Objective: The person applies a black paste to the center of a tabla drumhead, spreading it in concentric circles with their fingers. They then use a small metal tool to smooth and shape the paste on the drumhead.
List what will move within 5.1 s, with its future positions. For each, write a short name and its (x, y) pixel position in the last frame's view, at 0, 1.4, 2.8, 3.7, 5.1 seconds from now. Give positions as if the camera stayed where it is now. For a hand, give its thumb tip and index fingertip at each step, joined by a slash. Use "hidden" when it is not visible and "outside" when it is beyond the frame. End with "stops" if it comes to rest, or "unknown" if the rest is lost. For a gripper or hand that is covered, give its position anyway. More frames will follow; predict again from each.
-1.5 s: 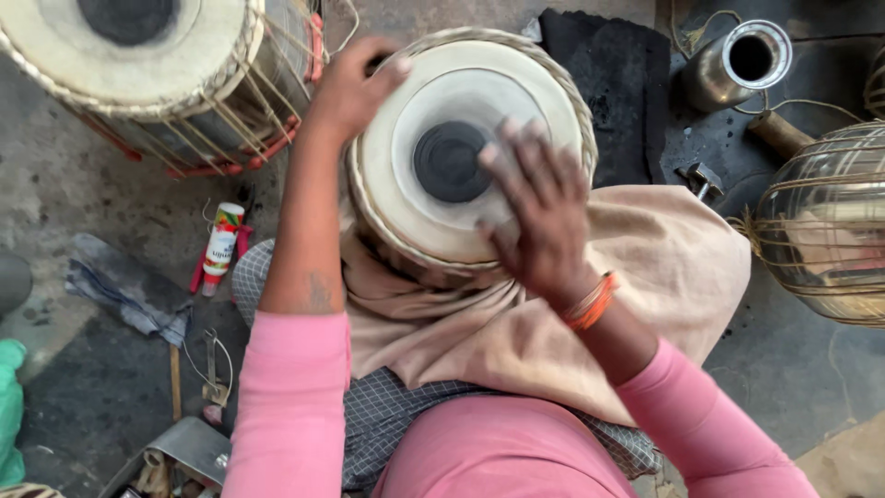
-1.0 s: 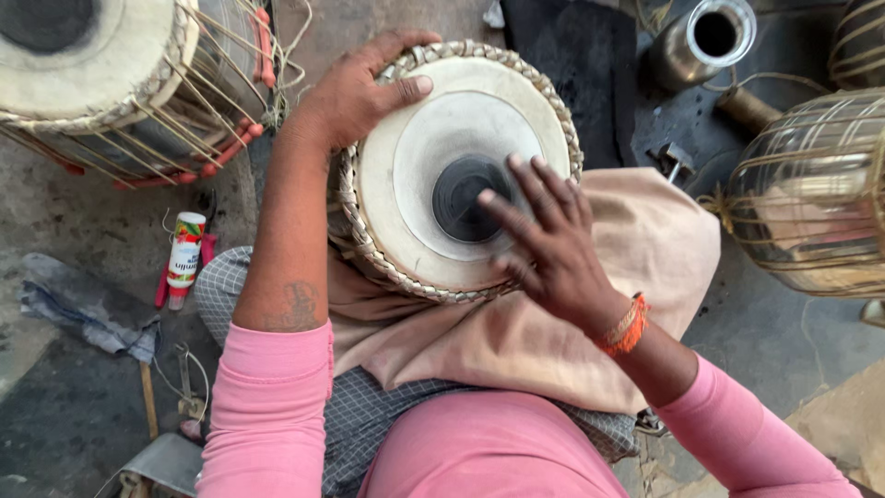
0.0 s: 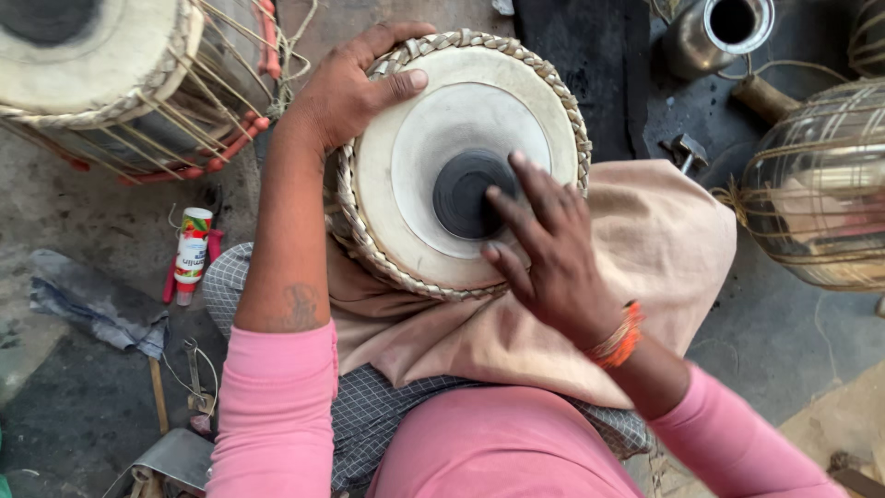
tabla drum with cream head and black center: (460, 166) (458, 170) (418, 162) (429, 153) (429, 153)
thin flexible metal scraper blade: hidden hidden hidden (762, 17) (707, 5)
left hand: (421, 86)/(420, 36) (434, 83)/(427, 42) (325, 107)/(306, 80) (672, 49)/(684, 27) (611, 45)/(617, 17)
right hand: (481, 241)/(484, 178) (484, 245)/(486, 179) (543, 111)/(570, 60) (738, 56)/outside (706, 31)/(704, 2)

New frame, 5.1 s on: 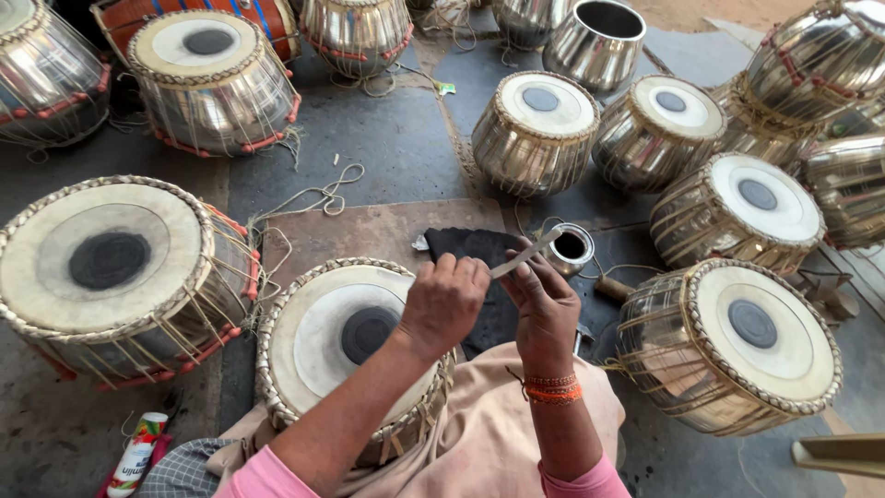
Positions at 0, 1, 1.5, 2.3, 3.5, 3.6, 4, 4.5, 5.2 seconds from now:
thin flexible metal scraper blade: (520, 257) (513, 264) (483, 248) (435, 258) (647, 321) (647, 321) (616, 350) (406, 386) (391, 318)
left hand: (473, 279)/(474, 265) (495, 291)/(478, 285) (481, 272)/(459, 269) (433, 281)/(414, 281) (632, 344)/(607, 335) (633, 349)/(610, 339) (587, 383)/(576, 365) (406, 416)/(398, 399) (331, 365)/(349, 328)
right hand: (525, 270)/(521, 255) (530, 266)/(524, 262) (506, 265)/(494, 268) (413, 378)/(419, 356) unknown

